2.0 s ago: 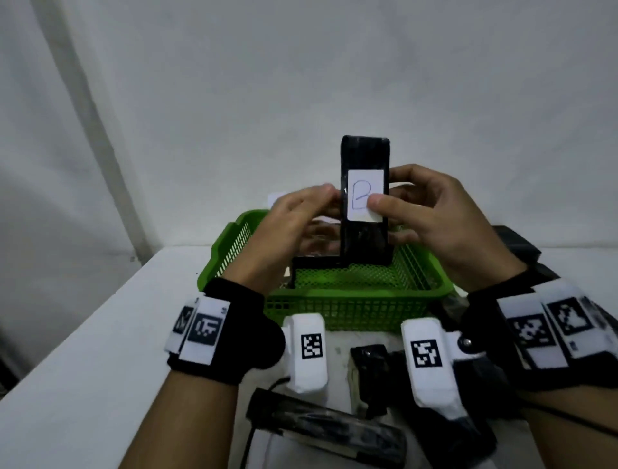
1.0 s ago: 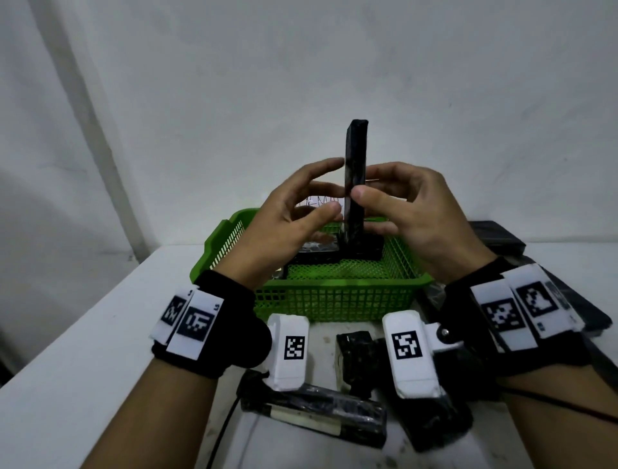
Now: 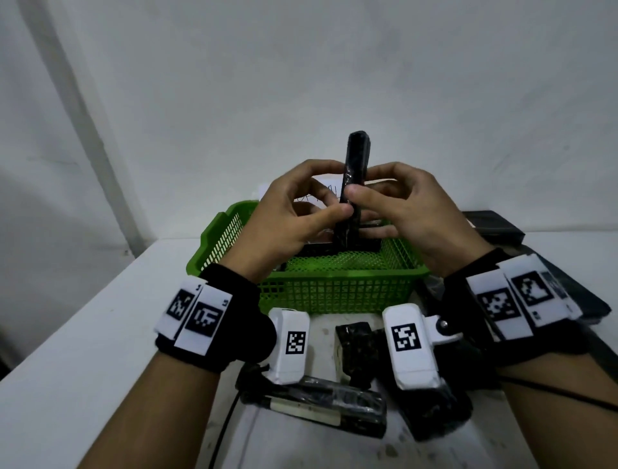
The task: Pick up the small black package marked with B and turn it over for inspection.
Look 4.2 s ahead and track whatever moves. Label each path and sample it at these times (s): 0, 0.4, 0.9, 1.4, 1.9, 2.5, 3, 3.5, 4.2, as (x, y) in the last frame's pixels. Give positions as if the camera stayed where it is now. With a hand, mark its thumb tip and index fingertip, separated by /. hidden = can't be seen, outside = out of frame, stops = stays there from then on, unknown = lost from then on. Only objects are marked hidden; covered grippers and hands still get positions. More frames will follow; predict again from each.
small flat black package marked B: (352, 191) (351, 185) (354, 194) (342, 187) (359, 186) (361, 191) (349, 176) (349, 173) (360, 190)
left hand: (347, 205)/(347, 166) (346, 204)/(341, 178) (344, 204)/(338, 191) (333, 201)/(329, 185) (339, 199)/(335, 180) (350, 207)/(349, 189) (333, 204)/(331, 180) (315, 171)/(325, 172) (347, 209)/(342, 186)
right hand: (350, 184)/(356, 176) (361, 182)/(343, 173) (357, 193)/(346, 183) (347, 161)/(336, 187) (388, 135)/(354, 169) (360, 193)/(366, 165) (369, 150)/(353, 168) (360, 187)/(357, 170) (359, 188)/(360, 176)

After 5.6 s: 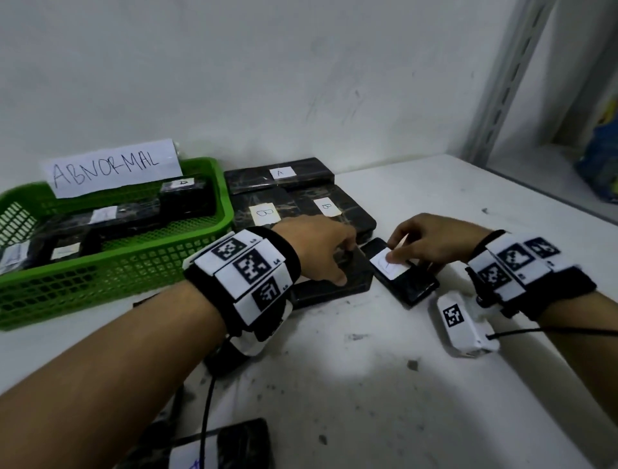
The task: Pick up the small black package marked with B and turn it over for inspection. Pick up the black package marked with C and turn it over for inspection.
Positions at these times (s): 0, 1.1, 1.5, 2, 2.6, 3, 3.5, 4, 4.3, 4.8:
small flat black package marked B: (398, 271) (300, 320) stops
thick black package marked C: (232, 350) (232, 350) (232, 350) (166, 289) (109, 176) (95, 148) (97, 140) (129, 145) (115, 131) (126, 148)
left hand: (350, 280)/(352, 248) (269, 280)/(287, 284) (199, 286)/(213, 272) (138, 248)/(137, 260) (81, 199)/(75, 160) (72, 159)/(69, 125) (71, 145)/(67, 125) (96, 154)/(106, 134) (87, 149)/(112, 143) (98, 164)/(110, 152)
right hand: (385, 257)/(388, 253) (302, 347)/(294, 315) (206, 354)/(216, 307) (153, 289)/(195, 295) (104, 173)/(132, 126) (101, 143)/(105, 122) (104, 129)/(124, 103) (97, 138)/(132, 119) (89, 119)/(105, 97) (135, 136)/(126, 124)

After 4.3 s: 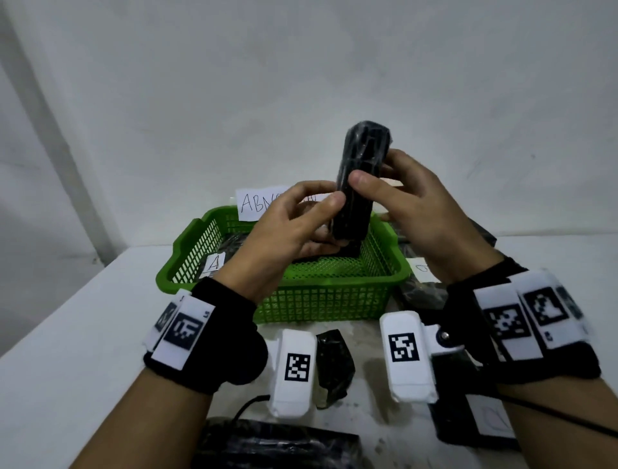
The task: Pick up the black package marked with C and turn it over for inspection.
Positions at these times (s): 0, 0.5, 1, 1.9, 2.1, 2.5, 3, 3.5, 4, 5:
thick black package marked C: (360, 181) (359, 195) (362, 186) (356, 198) (356, 197) (364, 199) (350, 203) (363, 183) (347, 190) (432, 210)
left hand: (342, 194)/(340, 189) (337, 206)/(341, 196) (338, 205)/(341, 183) (340, 208)/(335, 180) (340, 214)/(334, 179) (341, 215)/(336, 186) (327, 180)/(334, 185) (343, 207)/(340, 181) (326, 216)/(323, 184) (403, 218)/(385, 180)
right hand: (351, 170)/(354, 151) (368, 186)/(360, 174) (361, 180)/(371, 167) (356, 201)/(355, 173) (354, 197)/(350, 176) (377, 149)/(357, 183) (351, 172)/(354, 178) (355, 196)/(356, 178) (372, 148)/(349, 173) (437, 206)/(444, 189)

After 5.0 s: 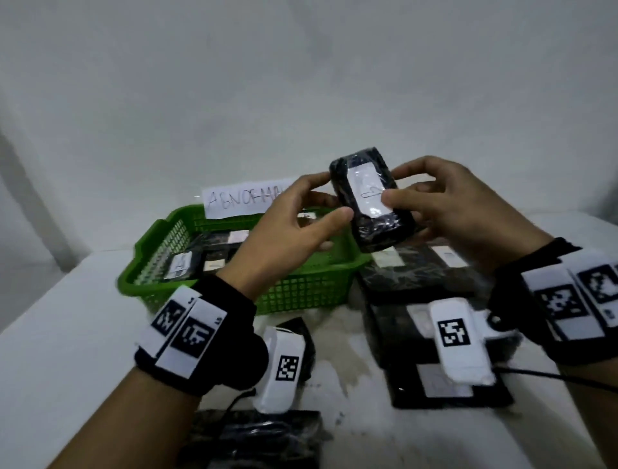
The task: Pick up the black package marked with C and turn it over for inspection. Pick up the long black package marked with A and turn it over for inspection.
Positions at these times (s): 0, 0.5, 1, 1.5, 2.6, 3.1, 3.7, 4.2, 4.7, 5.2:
thick black package marked C: (372, 199) (572, 332) (562, 338) hidden hidden hidden hidden hidden hidden hidden
long black package with yellowish A label: (249, 432) (249, 432) (249, 432) (252, 420) (270, 180) (286, 190) (286, 191) (284, 190) (284, 188) (277, 191)
left hand: (351, 208)/(336, 173) (496, 354)/(502, 323) (486, 316)/(481, 304) (251, 452)/(257, 384) (231, 192)/(217, 174) (256, 194)/(235, 186) (253, 195)/(239, 184) (240, 184)/(239, 173) (251, 195)/(234, 151) (240, 192)/(229, 189)
right hand: (382, 195)/(390, 179) (571, 321)/(569, 320) (524, 286)/(528, 267) (307, 370)/(311, 347) (255, 185)/(270, 173) (271, 193)/(301, 187) (277, 193)/(290, 183) (266, 189)/(281, 152) (285, 189)/(296, 169) (266, 189)/(274, 175)

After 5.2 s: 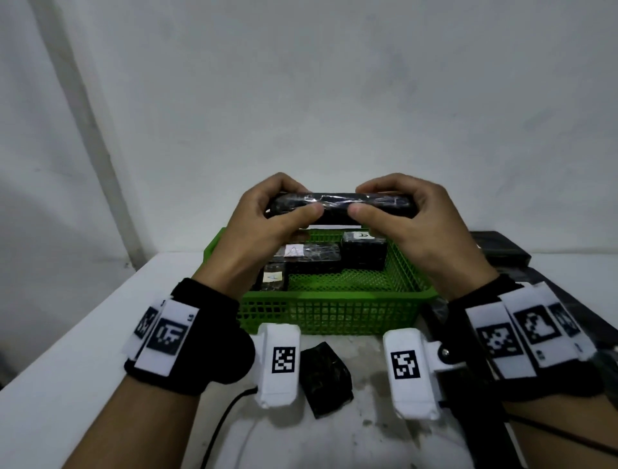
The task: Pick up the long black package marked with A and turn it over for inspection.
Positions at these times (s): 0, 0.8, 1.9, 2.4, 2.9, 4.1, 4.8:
long black package with yellowish A label: (342, 208) (342, 216) (354, 230) (350, 217) (370, 209) (337, 211) (358, 200)
left hand: (319, 208)/(309, 205) (320, 217)/(309, 190) (367, 233)/(361, 242) (351, 225)/(353, 235) (361, 247)/(346, 231) (341, 218)/(333, 197) (353, 238)/(345, 199)
right hand: (348, 207)/(355, 193) (351, 214)/(361, 189) (341, 286)/(353, 178) (335, 272)/(344, 180) (363, 209)/(374, 185) (348, 212)/(342, 182) (374, 177)/(360, 179)

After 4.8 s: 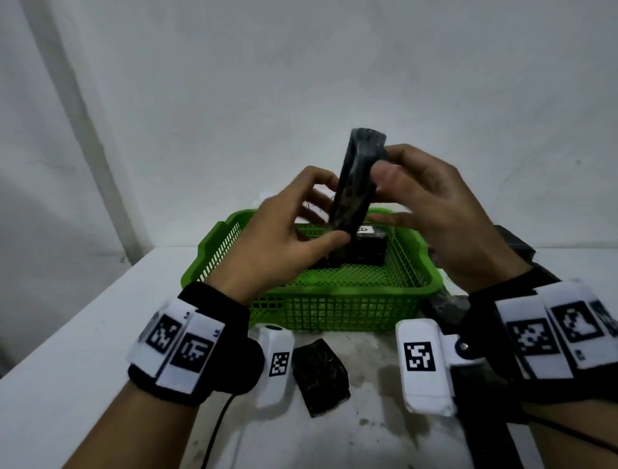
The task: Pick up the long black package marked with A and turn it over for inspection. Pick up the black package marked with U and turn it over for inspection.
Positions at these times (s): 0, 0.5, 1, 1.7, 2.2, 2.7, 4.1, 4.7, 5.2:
long black package with yellowish A label: (355, 191) (352, 205) (319, 194) (316, 266) (324, 271) stops
short black package with yellowish U label: (321, 376) (321, 376) (321, 376) (321, 376) (321, 376) (321, 374) (352, 197) (346, 205) (355, 198)
left hand: (350, 232)/(342, 190) (349, 228)/(344, 184) (311, 203)/(309, 185) (297, 261)/(292, 272) (290, 254)/(296, 258) (333, 378)/(315, 329) (333, 200)/(340, 188) (339, 210)/(339, 206) (344, 220)/(342, 187)
right hand: (371, 166)/(357, 169) (369, 153)/(353, 177) (322, 219)/(322, 173) (326, 271)/(316, 265) (316, 247)/(321, 245) (326, 253)/(338, 254) (354, 195)/(355, 189) (346, 205)/(353, 199) (352, 189)/(348, 188)

